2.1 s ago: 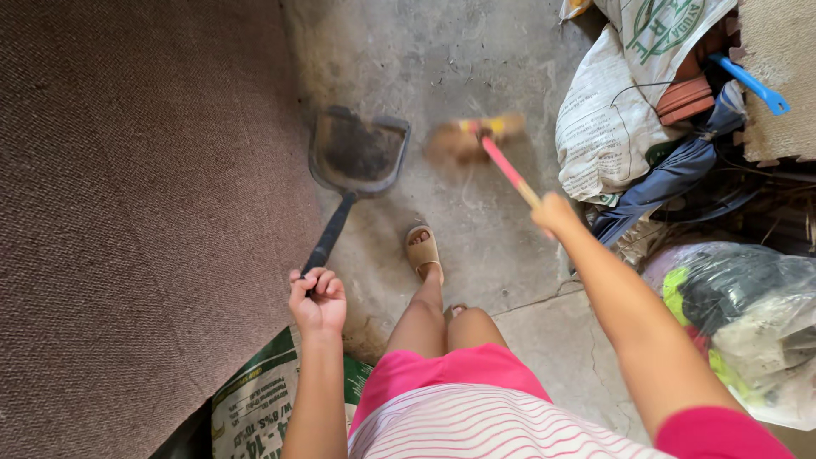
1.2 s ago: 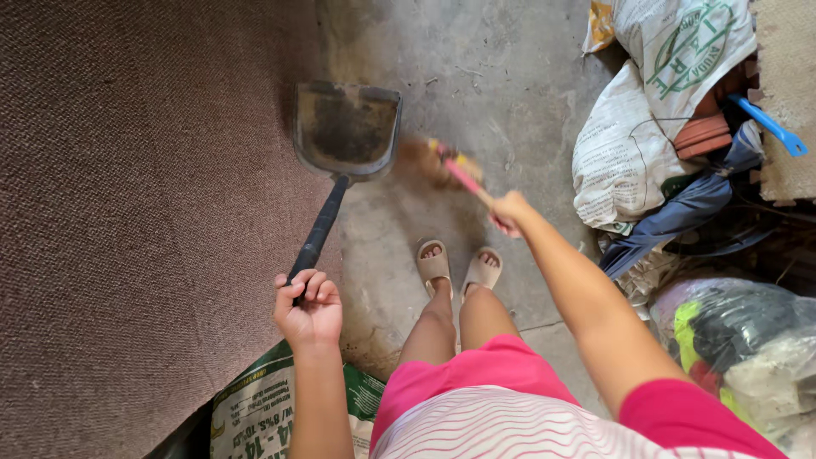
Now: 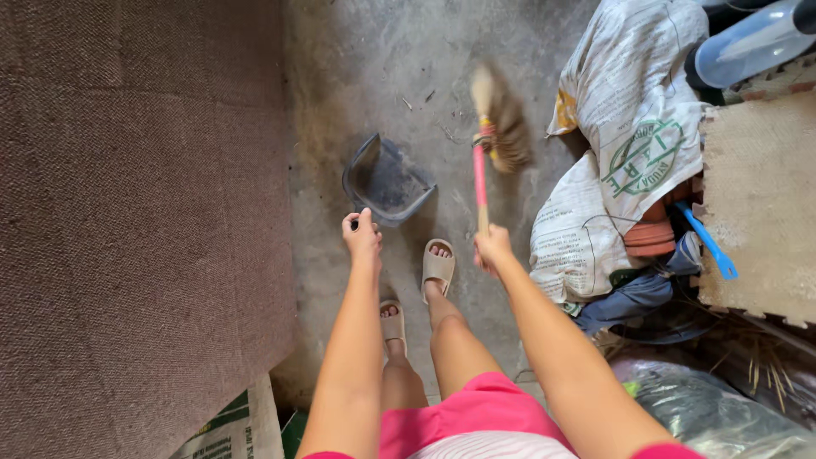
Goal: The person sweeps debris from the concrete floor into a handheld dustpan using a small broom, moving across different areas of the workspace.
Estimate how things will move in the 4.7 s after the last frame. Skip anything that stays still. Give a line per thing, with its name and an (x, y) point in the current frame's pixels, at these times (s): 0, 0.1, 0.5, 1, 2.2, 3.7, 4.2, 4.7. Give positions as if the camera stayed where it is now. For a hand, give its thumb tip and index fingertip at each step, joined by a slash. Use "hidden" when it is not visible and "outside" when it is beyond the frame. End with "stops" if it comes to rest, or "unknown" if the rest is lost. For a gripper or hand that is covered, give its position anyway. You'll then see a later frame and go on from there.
dark gray long-handled dustpan: (388, 186) (387, 184) (383, 187) (360, 216) (326, 278) (345, 298) (347, 318) (368, 340)
small broom with pink handle: (483, 148) (462, 151) (452, 189) (442, 111) (373, 290) (327, 195) (390, 260) (357, 226)
left hand: (368, 209)/(362, 215) (374, 202)/(367, 207) (366, 203)/(362, 209) (341, 235)/(339, 244) (324, 297)/(318, 298) (364, 332)/(366, 340) (361, 334)/(363, 341) (384, 364)/(388, 371)
right hand: (479, 236)/(477, 240) (480, 257)/(478, 256) (538, 329)/(528, 299) (483, 191)/(484, 189) (433, 378)/(428, 370) (410, 217)/(409, 207) (532, 249)/(506, 234) (448, 237)/(449, 228)

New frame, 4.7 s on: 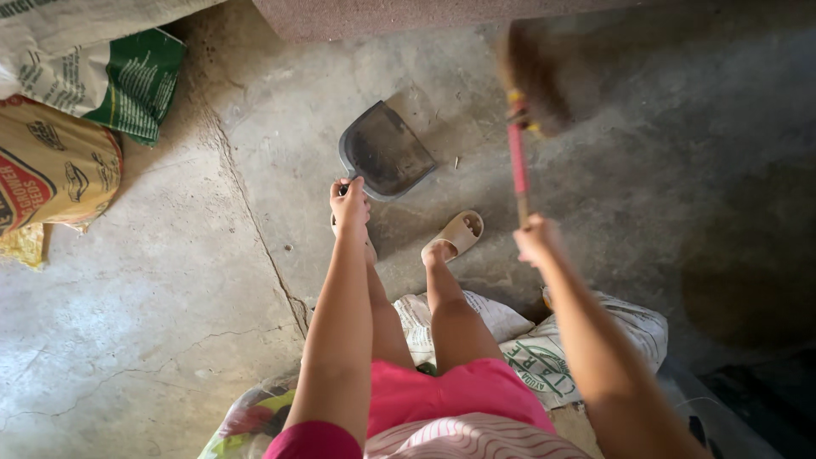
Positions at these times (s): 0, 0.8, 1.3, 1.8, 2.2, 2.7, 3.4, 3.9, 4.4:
dark gray long-handled dustpan: (384, 156) (357, 179) (340, 192) (319, 208) (283, 221) (275, 226) (239, 244) (237, 239) (252, 231)
small broom with pink handle: (516, 126) (578, 157) (488, 188) (376, 237) (412, 212) (325, 251) (323, 265) (356, 168) (313, 242)
left hand: (360, 180)/(349, 185) (310, 220)/(301, 219) (317, 234)/(311, 229) (314, 237)/(308, 233) (271, 254)/(263, 249) (267, 250)/(261, 247) (231, 281)/(221, 277) (228, 282)/(220, 281) (245, 262)/(239, 261)
right hand: (516, 232)/(521, 229) (607, 319)/(608, 309) (500, 298)/(503, 294) (440, 385)/(440, 352) (434, 319)/(437, 315) (381, 382)/(385, 353) (368, 364)/(378, 338) (408, 279)/(415, 264) (375, 336)/(384, 307)

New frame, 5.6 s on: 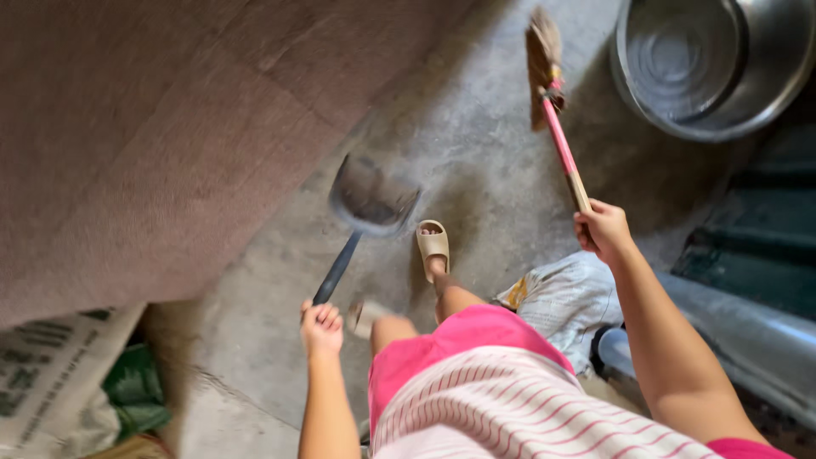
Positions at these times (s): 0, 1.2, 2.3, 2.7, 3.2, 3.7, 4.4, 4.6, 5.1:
dark gray long-handled dustpan: (370, 208) (515, 17) (437, 143) (407, 235) (401, 307) (388, 327) (374, 375) (379, 384) (375, 365)
small broom with pink handle: (551, 107) outside (558, 19) (529, 38) (406, 198) (525, 119) (362, 272) (341, 299) (400, 172)
left hand: (321, 306)/(309, 308) (463, 100)/(452, 98) (444, 262)/(432, 261) (452, 364)/(443, 368) (448, 413)/(440, 422) (430, 424)/(423, 431) (442, 452)/outside (438, 448)/(445, 456) (446, 389)/(448, 400)
right hand: (576, 215)/(578, 216) outside (654, 107)/(637, 94) (548, 92)/(550, 93) (476, 237)/(472, 228) (613, 165)/(606, 156) (422, 288)/(422, 287) (396, 291)/(397, 286) (460, 139)/(466, 135)

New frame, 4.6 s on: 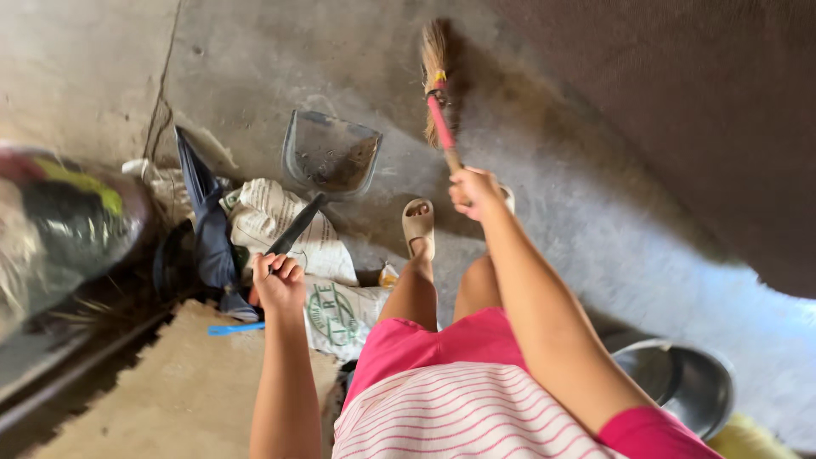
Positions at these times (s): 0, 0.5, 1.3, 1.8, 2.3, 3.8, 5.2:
dark gray long-handled dustpan: (328, 166) (360, 161) (324, 181) (245, 204) (232, 212) (185, 173) (10, 239)
small broom with pink handle: (436, 105) (603, 169) (415, 99) (390, 160) (410, 226) (255, 43) (150, 96)
left hand: (272, 253)/(264, 263) (350, 254)/(337, 258) (362, 286)/(347, 293) (297, 307)/(291, 321) (288, 314)/(285, 328) (248, 278)/(236, 283) (110, 369)/(107, 380)
right hand: (453, 177)/(459, 178) (653, 239)/(662, 246) (452, 156)/(454, 155) (534, 234)/(517, 216) (466, 212)/(470, 217) (338, 26)/(347, 16) (276, 113)/(279, 112)

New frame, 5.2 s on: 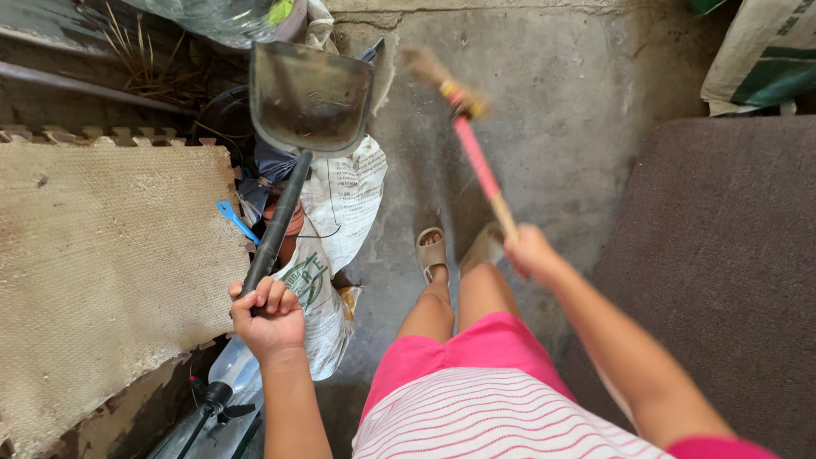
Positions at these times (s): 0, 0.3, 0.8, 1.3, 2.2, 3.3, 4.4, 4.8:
dark gray long-handled dustpan: (309, 116) (313, 97) (384, 25) outside outside outside outside outside
small broom with pink handle: (464, 124) (424, 142) (537, 16) (582, 31) (792, 4) outside outside outside
left hand: (255, 295)/(238, 295) (271, 273)/(253, 274) (332, 204)/(318, 208) (376, 142)/(360, 138) outside outside outside outside
right hand: (509, 248)/(511, 252) (475, 206)/(480, 210) (599, 115)/(607, 121) (627, 102)/(629, 107) (711, 73)/(712, 77) (592, 21)/(594, 21) (577, 55)/(591, 59) (617, 59)/(628, 67)

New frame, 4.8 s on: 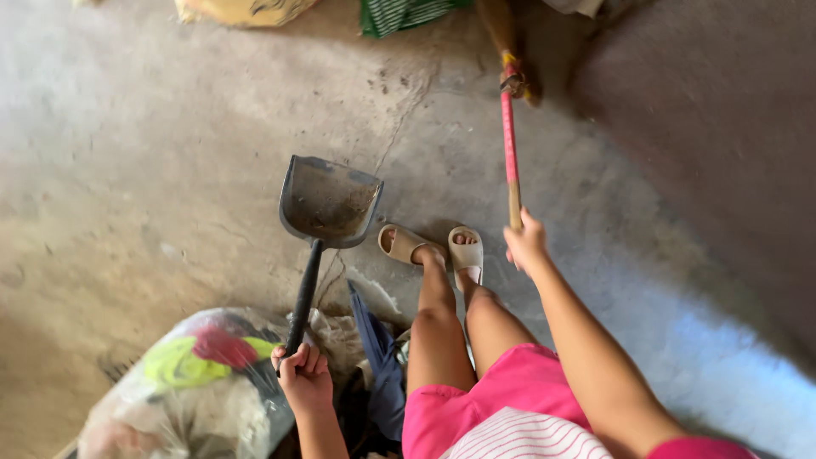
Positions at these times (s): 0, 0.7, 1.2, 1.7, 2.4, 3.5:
dark gray long-handled dustpan: (328, 214) (288, 264) (292, 280) (297, 291) (331, 319) (357, 337)
small broom with pink handle: (509, 96) (339, 163) (315, 162) (330, 273) (342, 287) (380, 298)
left hand: (299, 354)/(284, 350) (302, 359)/(289, 360) (310, 331)/(302, 335) (301, 319)/(297, 324) (353, 330)/(348, 335) (398, 346)/(395, 353)
right hand: (507, 231)/(515, 207) (449, 270)/(441, 240) (410, 228)/(404, 201) (483, 293)/(448, 275) (454, 298)/(431, 286) (500, 294)/(473, 276)

